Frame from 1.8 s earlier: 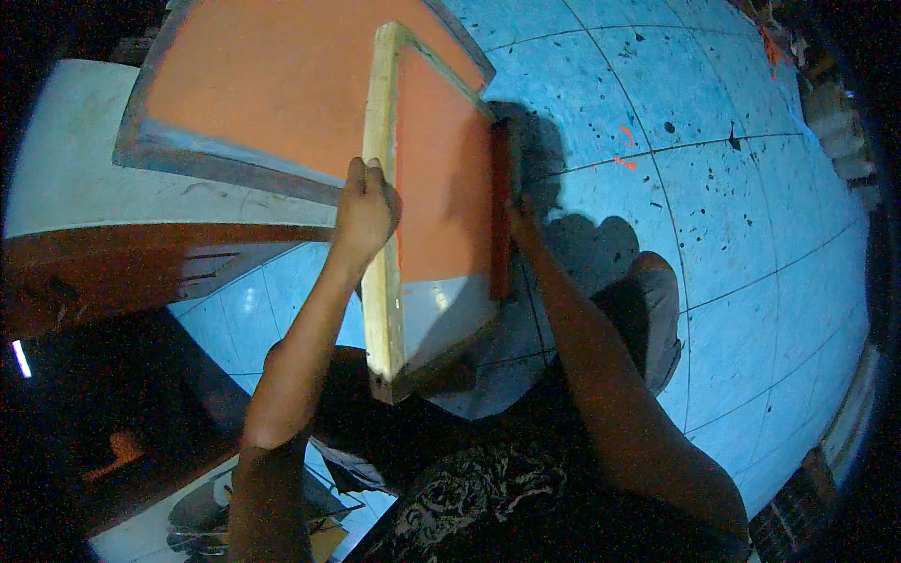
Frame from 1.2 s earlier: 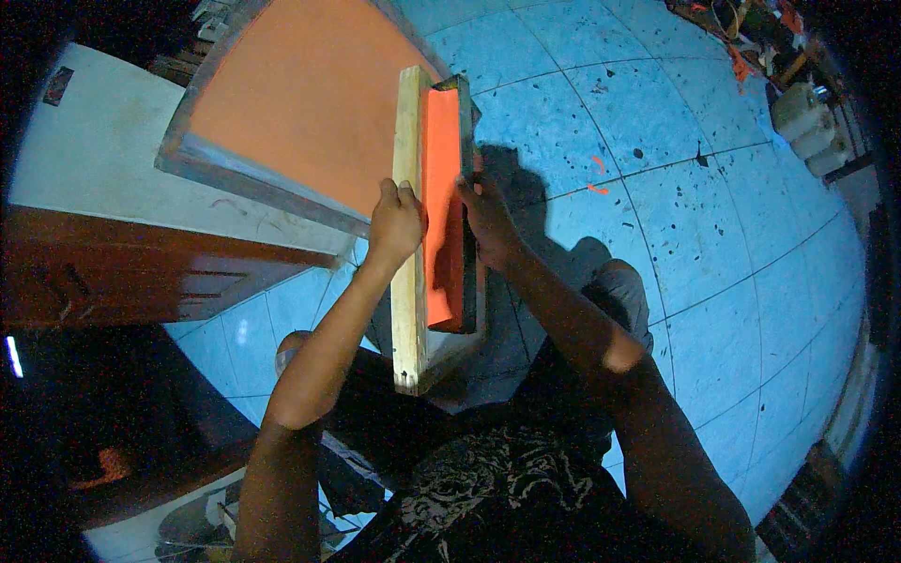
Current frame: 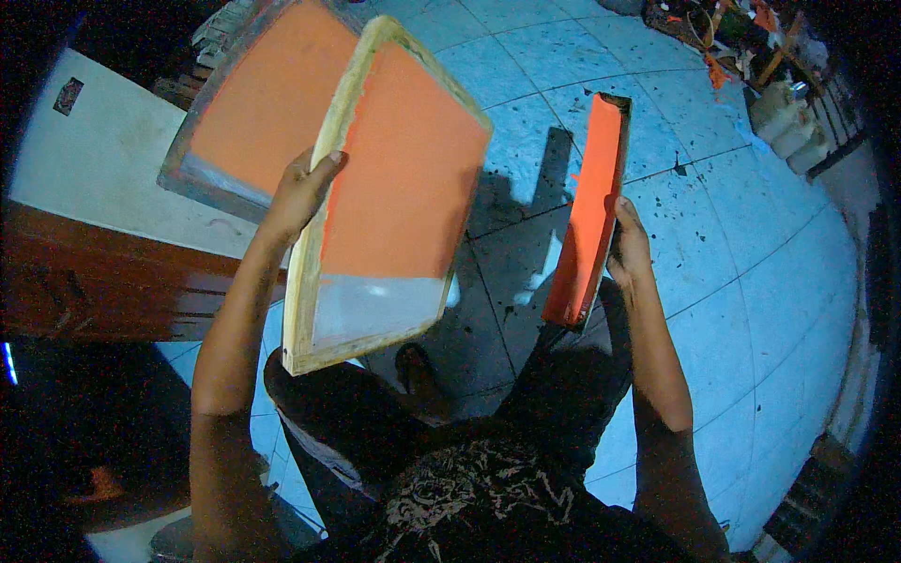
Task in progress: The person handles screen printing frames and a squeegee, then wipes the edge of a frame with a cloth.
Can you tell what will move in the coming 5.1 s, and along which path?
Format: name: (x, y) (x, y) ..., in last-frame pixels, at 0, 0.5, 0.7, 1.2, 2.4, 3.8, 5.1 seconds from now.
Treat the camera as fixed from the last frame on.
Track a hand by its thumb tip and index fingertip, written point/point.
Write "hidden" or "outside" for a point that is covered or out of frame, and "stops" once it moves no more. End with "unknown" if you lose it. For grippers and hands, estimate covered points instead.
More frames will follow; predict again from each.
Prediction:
light wooden screen printing frame with orange mesh: (396, 197) (397, 172) (386, 179) (376, 229) (404, 272) (399, 222) (444, 234)
orange-coated scoop coater (squeegee): (591, 211) (578, 204) (571, 204) (499, 245) (490, 261) (548, 225) (571, 233)
left hand: (342, 152)/(343, 150) (331, 232)/(336, 228) (344, 269)/(340, 255) (250, 281)/(257, 238) (335, 408)/(313, 361) (394, 360)/(376, 339) (403, 356)/(405, 332)
right hand: (618, 200)/(609, 198) (606, 196)/(595, 192) (596, 199)/(586, 197) (517, 240)/(511, 229) (507, 260)/(500, 251) (571, 222)/(562, 217) (594, 227)/(584, 218)

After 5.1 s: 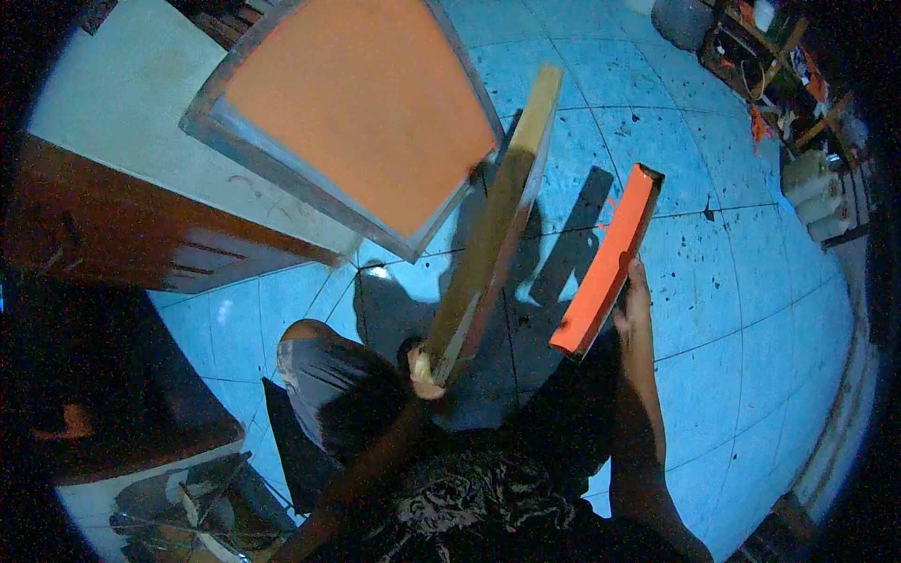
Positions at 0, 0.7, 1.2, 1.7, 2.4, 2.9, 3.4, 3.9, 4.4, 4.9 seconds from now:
light wooden screen printing frame with orange mesh: (493, 239) (476, 244) (486, 244) (485, 239) (482, 238) (473, 242) (456, 240) (447, 249) (434, 254) (432, 250)
orange-coated scoop coater (squeegee): (610, 260) (585, 259) (557, 256) (545, 264) (559, 259) stops
left hand: (431, 362)/(431, 334) (424, 322)/(422, 316) (435, 256)/(437, 277) (439, 264)/(438, 287) (426, 271)/(429, 293) (426, 271)/(420, 293) (417, 262)/(416, 295) (406, 263)/(403, 284) (412, 265)/(407, 275) (403, 256)/(403, 282)
right hand: (634, 261)/(623, 248) (607, 258)/(598, 255) (570, 256)/(568, 249) (554, 257)/(555, 258) (564, 250)/(565, 252) (559, 249)/(562, 250) (551, 247)/(560, 249) (548, 246)/(564, 247) stops

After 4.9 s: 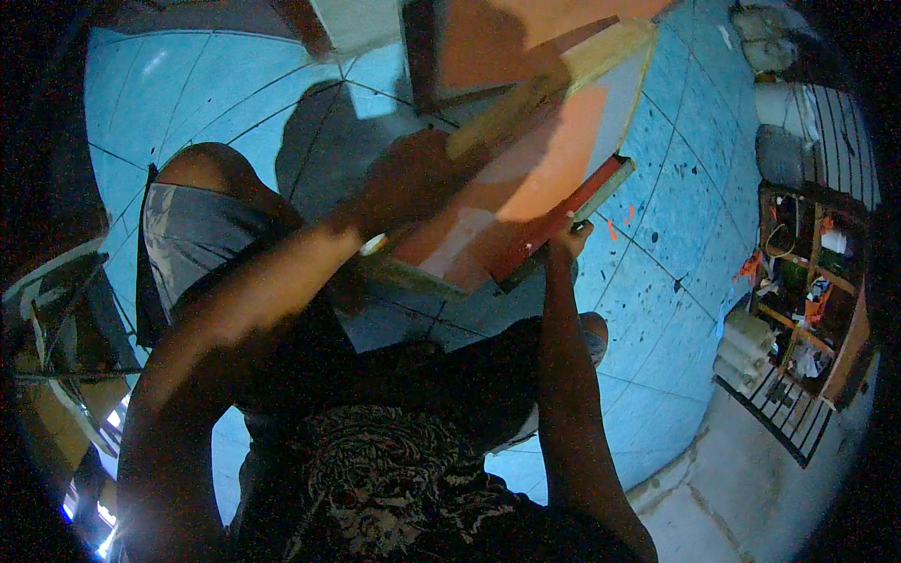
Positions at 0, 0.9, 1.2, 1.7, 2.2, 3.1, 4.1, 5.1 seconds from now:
light wooden screen printing frame with orange mesh: (518, 169) (517, 172) (511, 173) (504, 181) (504, 181) (531, 195) (541, 201) (546, 198)
orange-coated scoop coater (squeegee): (563, 222) (563, 223) (562, 220) (563, 219) (565, 221) (574, 235) (576, 235) (584, 225)
left hand: (488, 154)/(448, 168) (456, 165)/(470, 149) (451, 175)/(450, 166) (444, 187)/(455, 165) (452, 181)/(450, 177) (498, 187)/(476, 193) (512, 183)/(477, 217) (523, 194)/(486, 224)
right hand: (568, 210)/(578, 217) (572, 213)/(580, 220) (571, 211)/(581, 218) (570, 209)/(583, 215) (573, 213)/(580, 218) (583, 224)/(593, 233) (589, 224)/(596, 230) (596, 210)/(604, 216)

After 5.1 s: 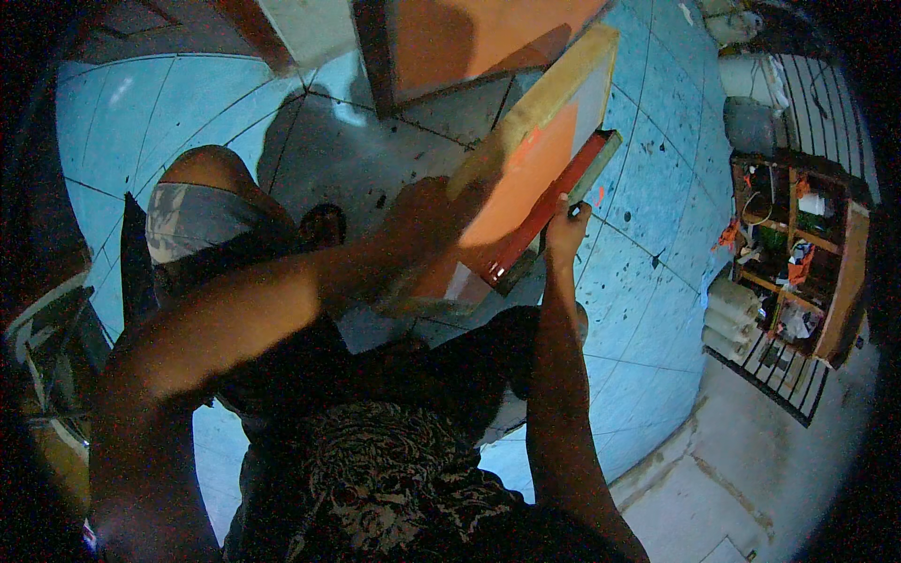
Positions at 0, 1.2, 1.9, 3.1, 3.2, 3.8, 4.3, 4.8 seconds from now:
light wooden screen printing frame with orange mesh: (510, 186) (515, 187) (511, 187) (516, 191) (513, 191) (489, 180) stops
orange-coated scoop coater (squeegee): (553, 210) (557, 182) (607, 227) (553, 235) stops
left hand: (486, 184)/(454, 218) (495, 193)/(464, 218) (459, 180)/(436, 204) (454, 189)/(437, 200) (452, 192)/(437, 193) (421, 178)/(423, 170) (429, 182)/(441, 159) (434, 176)/(426, 168)
right hand: (564, 194)/(573, 199) (590, 159)/(588, 161) (626, 231)/(620, 227) (566, 230)/(568, 230) (566, 231)/(567, 232) (556, 219)/(565, 228) (556, 216)/(569, 226) (562, 222)/(567, 227)

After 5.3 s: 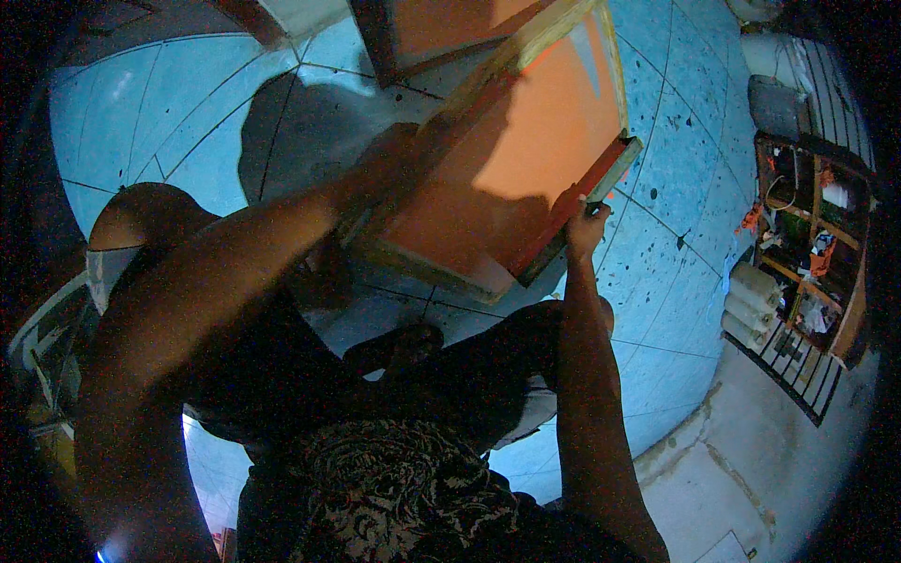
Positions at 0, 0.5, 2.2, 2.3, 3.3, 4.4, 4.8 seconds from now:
light wooden screen printing frame with orange mesh: (500, 158) (500, 156) (503, 162) (503, 162) (557, 172) (561, 117) (578, 132)
orange-coated scoop coater (squeegee): (576, 210) (575, 207) (578, 213) (578, 213) (599, 178) (659, 257) (565, 211)
left hand: (450, 135)/(424, 156) (445, 138)/(428, 145) (458, 134)/(426, 162) (450, 135)/(427, 167) (530, 182)/(501, 197) (500, 67)/(498, 68) (516, 85)/(494, 97)
right hand: (581, 195)/(593, 204) (575, 190)/(592, 202) (583, 201)/(594, 209) (583, 201)/(594, 209) (642, 151)/(636, 156) (680, 275)/(671, 255) (579, 214)/(580, 213)

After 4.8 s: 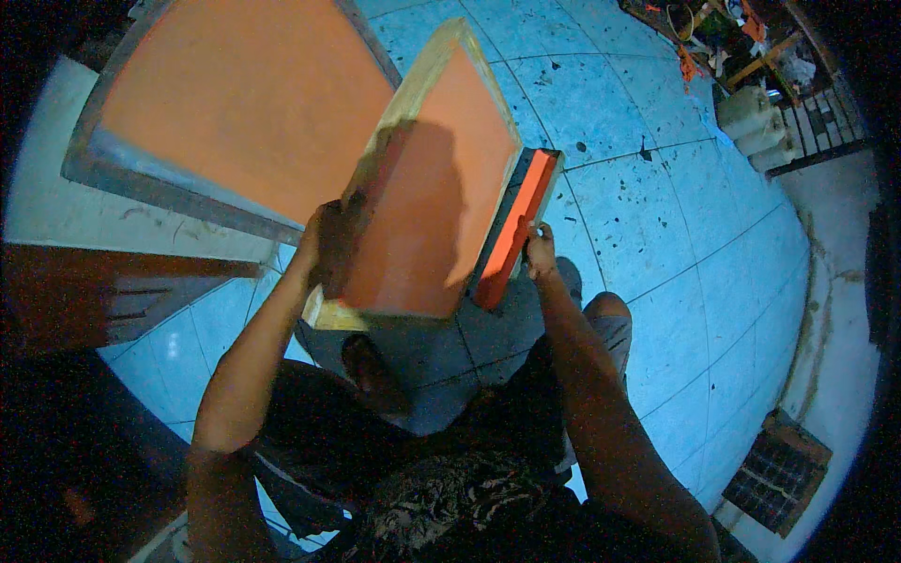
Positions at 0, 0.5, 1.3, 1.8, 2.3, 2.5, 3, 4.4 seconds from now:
light wooden screen printing frame with orange mesh: (422, 190) (451, 213) (464, 210) (454, 207) (457, 214) (454, 213) (473, 213) (457, 209)
orange-coated scoop coater (squeegee): (518, 228) (501, 228) (499, 193) (551, 191) (509, 229) (495, 228) (494, 214) (581, 199)
left hand: (358, 208)/(362, 221) (421, 241)/(395, 245) (450, 243)/(425, 245) (387, 211)/(395, 234) (370, 227)/(362, 208) (374, 223)/(364, 235) (425, 234)/(424, 260) (404, 218)/(394, 232)
right hand: (527, 221)/(532, 219) (503, 221)/(509, 225) (516, 171)/(517, 171) (576, 183)/(569, 182) (518, 225)/(519, 221) (500, 222)/(504, 219) (507, 200)/(508, 200) (619, 191)/(606, 191)

